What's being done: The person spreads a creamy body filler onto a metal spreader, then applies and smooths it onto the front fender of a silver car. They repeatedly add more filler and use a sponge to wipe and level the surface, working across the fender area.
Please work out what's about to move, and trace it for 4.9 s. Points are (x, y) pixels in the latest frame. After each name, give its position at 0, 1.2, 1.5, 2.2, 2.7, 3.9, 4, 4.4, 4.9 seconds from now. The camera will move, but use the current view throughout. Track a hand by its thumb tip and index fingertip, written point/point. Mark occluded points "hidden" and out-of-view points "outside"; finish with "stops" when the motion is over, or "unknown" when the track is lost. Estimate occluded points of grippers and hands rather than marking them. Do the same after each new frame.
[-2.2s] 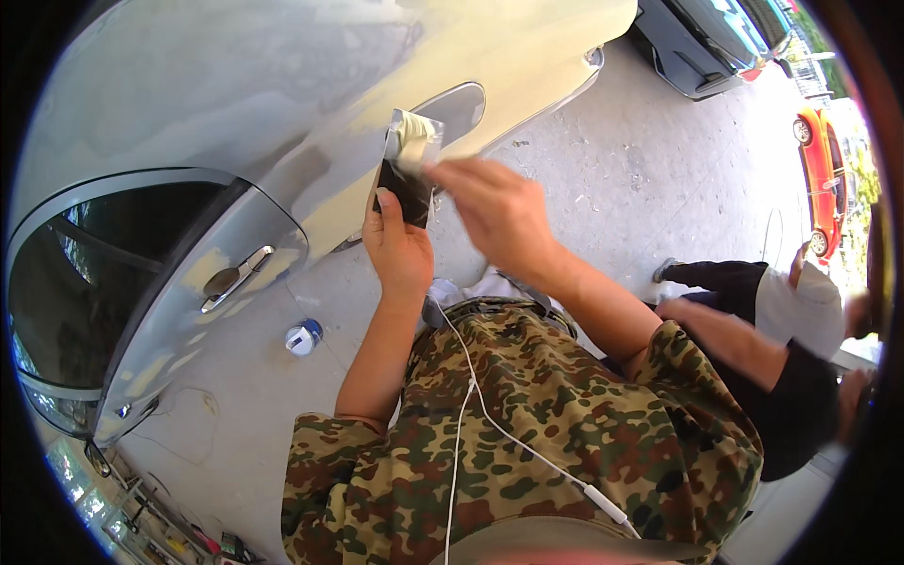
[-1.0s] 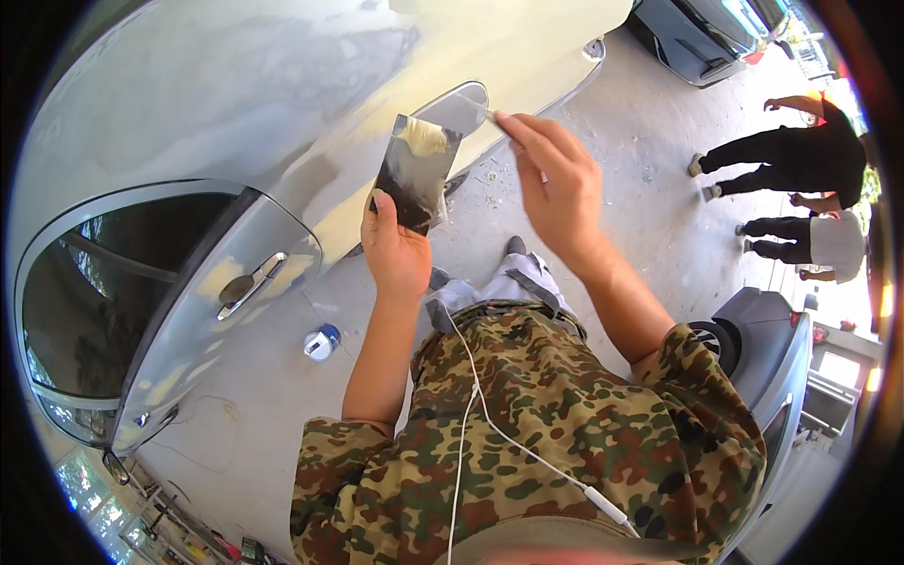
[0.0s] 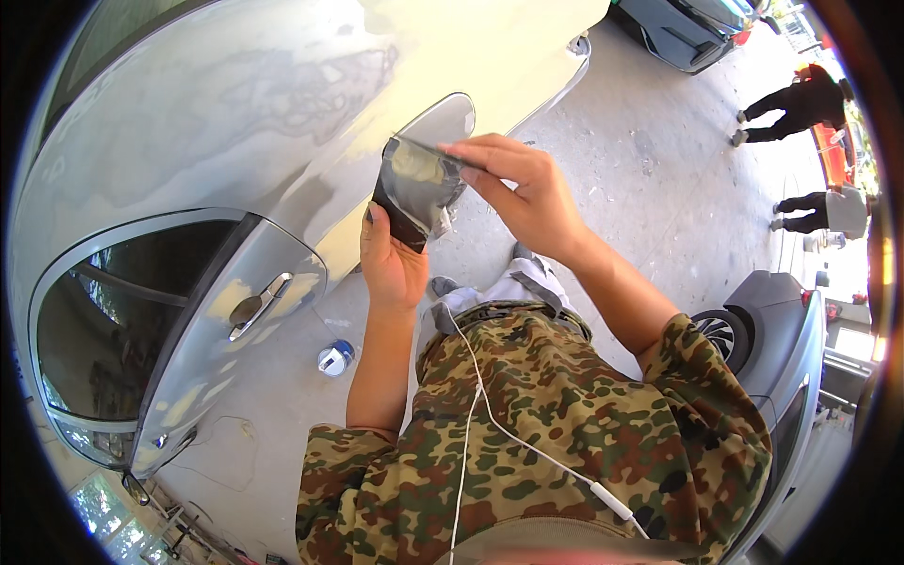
narrow metal spreader plate with filler blob: (417, 194) (411, 190) (419, 182) (418, 175) (424, 175) (411, 191) (408, 189) (428, 182) (427, 197)
wide dark metal spreader: (441, 155) (500, 143) (421, 184) (484, 152) (430, 155) (471, 173) (489, 173) (490, 164) (515, 98)
left hand: (371, 213)/(389, 181) (380, 210)/(390, 179) (395, 207)/(402, 174) (381, 201)/(398, 167) (393, 204)/(403, 166) (365, 215)/(386, 180) (363, 214)/(384, 178) (402, 215)/(408, 177) (386, 220)/(405, 191)
right hand: (475, 169)/(454, 152) (513, 148)/(498, 133) (456, 197)/(429, 177) (502, 161)/(481, 136) (465, 178)/(436, 155) (484, 177)/(459, 160) (504, 173)/(485, 157) (513, 146)/(497, 135) (545, 95)/(527, 79)

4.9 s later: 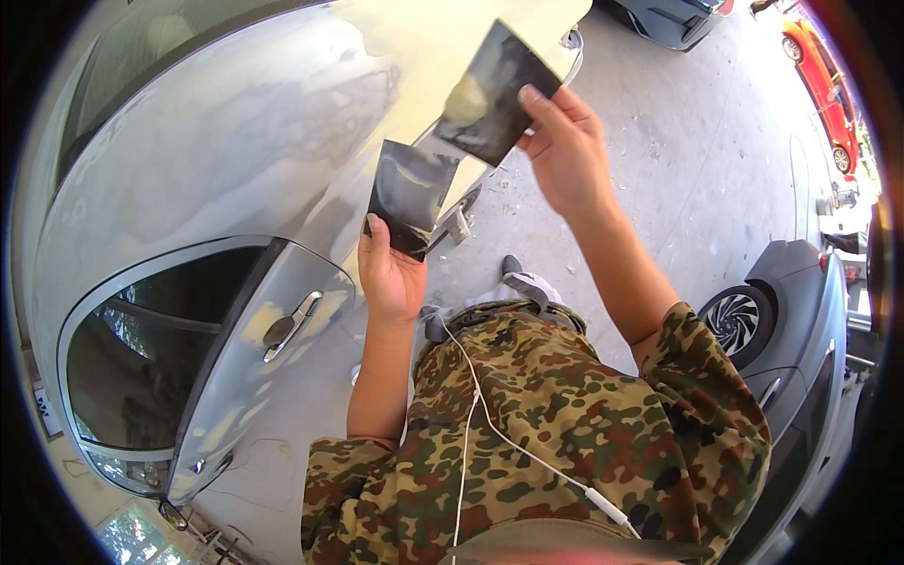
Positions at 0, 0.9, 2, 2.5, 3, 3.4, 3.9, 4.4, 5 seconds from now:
narrow metal spreader plate with filler blob: (410, 196) (393, 184) (388, 199) (384, 197) (386, 196) (385, 197) (388, 183) (356, 202) (350, 223)
wide dark metal spreader: (497, 93) (416, 198) (419, 200) (390, 307) (364, 419) (404, 192) (393, 189) (474, 63) (446, 67)
left hand: (368, 221)/(387, 190) (369, 211)/(382, 182) (361, 220)/(376, 195) (354, 217)/(366, 189) (352, 217)/(366, 184) (355, 222)/(369, 191) (369, 211)/(381, 179) (325, 234)/(337, 210) (322, 249)/(331, 225)
right hand: (528, 89)/(510, 73) (455, 213)/(425, 197) (462, 221)/(421, 201) (407, 369)/(359, 386) (388, 420)/(352, 431) (443, 208)/(397, 186) (430, 206)/(399, 188) (491, 80)/(480, 63) (446, 84)/(429, 70)

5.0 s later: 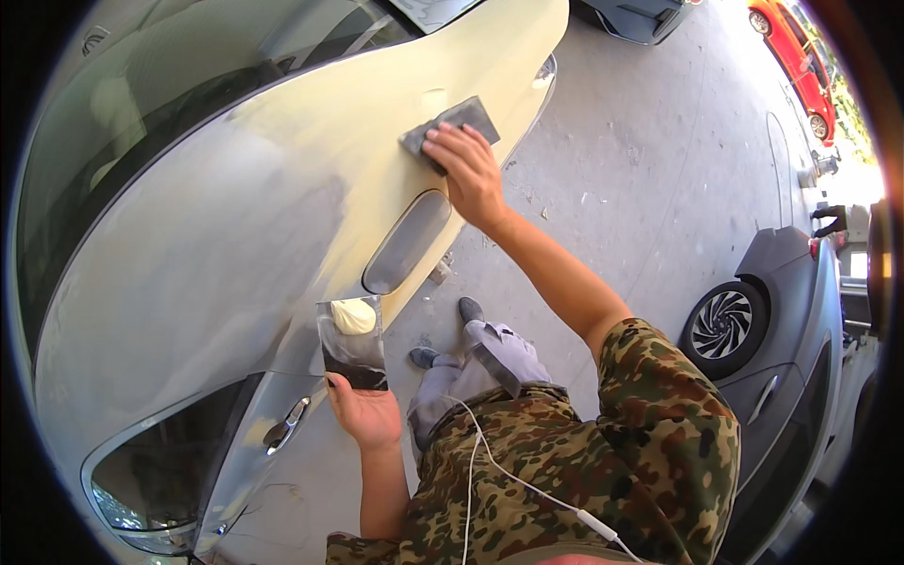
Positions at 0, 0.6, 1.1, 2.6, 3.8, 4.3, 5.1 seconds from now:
narrow metal spreader plate with filler blob: (352, 342) (362, 332) (359, 342) (359, 352) hidden (404, 337) (401, 355)
wide dark metal spreader: (449, 134) (437, 144) (439, 142) (488, 94) (488, 59) (489, 75) (458, 129)
right hand: (450, 155)/(428, 141) (437, 161)/(416, 154) (442, 157)/(420, 147) (478, 119)/(460, 104) (485, 78)/(458, 70) (487, 94)/(463, 90) (448, 154)/(428, 144)

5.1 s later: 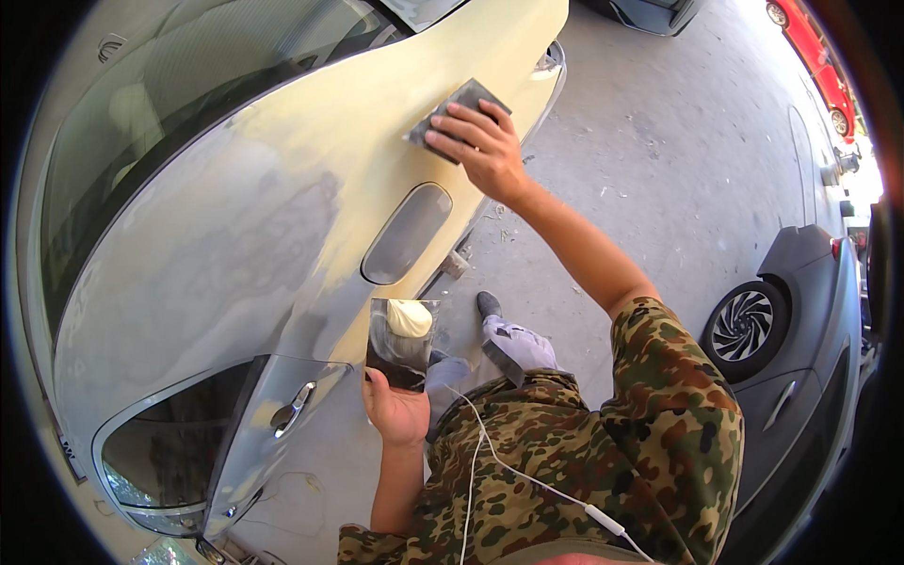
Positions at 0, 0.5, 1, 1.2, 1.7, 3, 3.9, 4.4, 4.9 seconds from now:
narrow metal spreader plate with filler blob: (401, 342) (405, 338) (403, 339) (403, 334) (398, 342) (326, 301) (345, 340) (346, 336) (357, 331)
wide dark metal spreader: (458, 121) (468, 120) (480, 126) (474, 157) (377, 148) (402, 170) (412, 219) (369, 162) (419, 186)
left hand: (368, 371)/(376, 333) (369, 365)/(381, 329) (367, 367)/(378, 328) (367, 365)/(378, 326) (366, 373)/(376, 334) (309, 343)/(312, 309) (326, 376)/(326, 341) (329, 373)/(327, 337) (334, 364)/(335, 327)
right hand: (449, 147)/(428, 138) (466, 140)/(439, 135) (481, 146)/(454, 144) (468, 182)/(444, 175) (387, 181)/(350, 174) (412, 196)/(375, 192) (413, 245)/(384, 247) (377, 188)/(340, 193) (417, 216)/(387, 214)

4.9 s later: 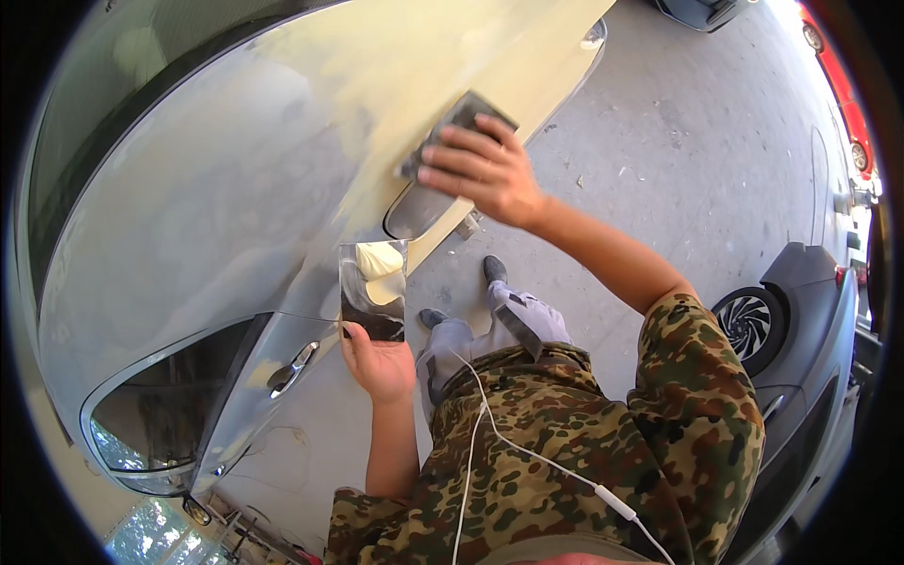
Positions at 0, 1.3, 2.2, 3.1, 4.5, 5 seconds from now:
narrow metal spreader plate with filler blob: (373, 291) (386, 286) (394, 287) (390, 290) (394, 309) (411, 340)
wide dark metal spreader: (458, 140) (471, 133) (502, 97) (531, 85) (448, 151) (445, 162)
left hand: (345, 326)/(348, 285) (353, 319)/(363, 279) (360, 322)/(371, 284) (355, 322)/(366, 282) (363, 344)/(369, 307) (387, 374)/(391, 336)
right hand: (451, 172)/(420, 166) (472, 162)/(438, 160) (508, 121)/(472, 119) (533, 100)/(503, 91) (450, 188)/(421, 189) (449, 188)/(415, 191)

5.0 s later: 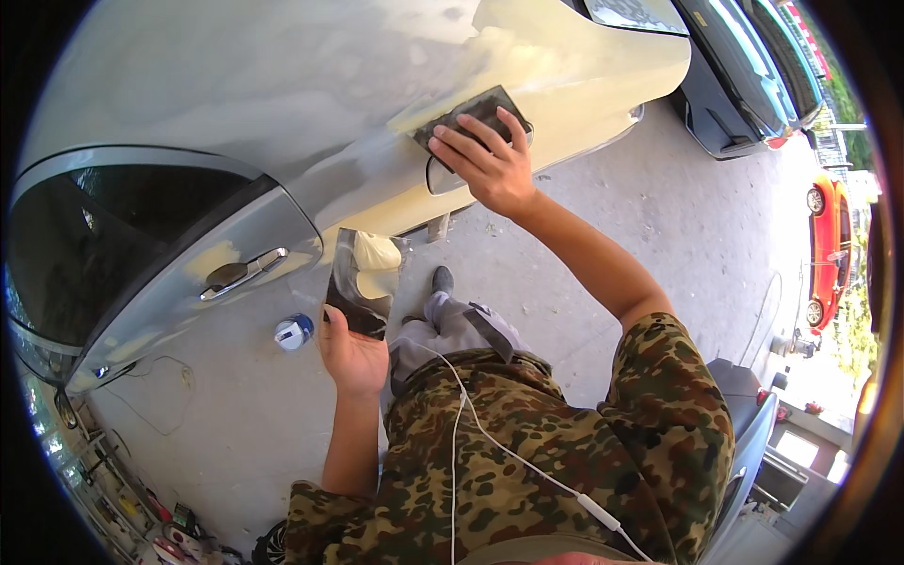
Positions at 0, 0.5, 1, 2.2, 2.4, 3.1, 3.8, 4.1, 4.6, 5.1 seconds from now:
narrow metal spreader plate with filler blob: (364, 282) (362, 320) (371, 327) (371, 324) (373, 322) (365, 323) (394, 320) (434, 307) (474, 282) (489, 272)
wide dark metal spreader: (472, 129) (452, 140) (432, 120) (440, 111) (454, 127) (455, 115) (420, 111) (446, 109) (501, 84) (565, 72)
left hand: (326, 309)/(344, 273) (328, 347)/(341, 311) (337, 351)/(349, 313) (340, 345)/(351, 310) (339, 346)/(354, 311) (334, 348)/(347, 313) (367, 350)/(375, 314) (409, 338)/(411, 303) (452, 315)/(449, 282) (466, 304)/(465, 270)
right hand: (462, 154)/(434, 140) (445, 165)/(418, 152) (419, 145)/(395, 128) (436, 134)/(406, 121) (446, 154)/(416, 145) (454, 145)/(419, 136) (412, 151)/(382, 141) (440, 146)/(414, 136) (497, 120)/(473, 107) (565, 97)/(542, 83)

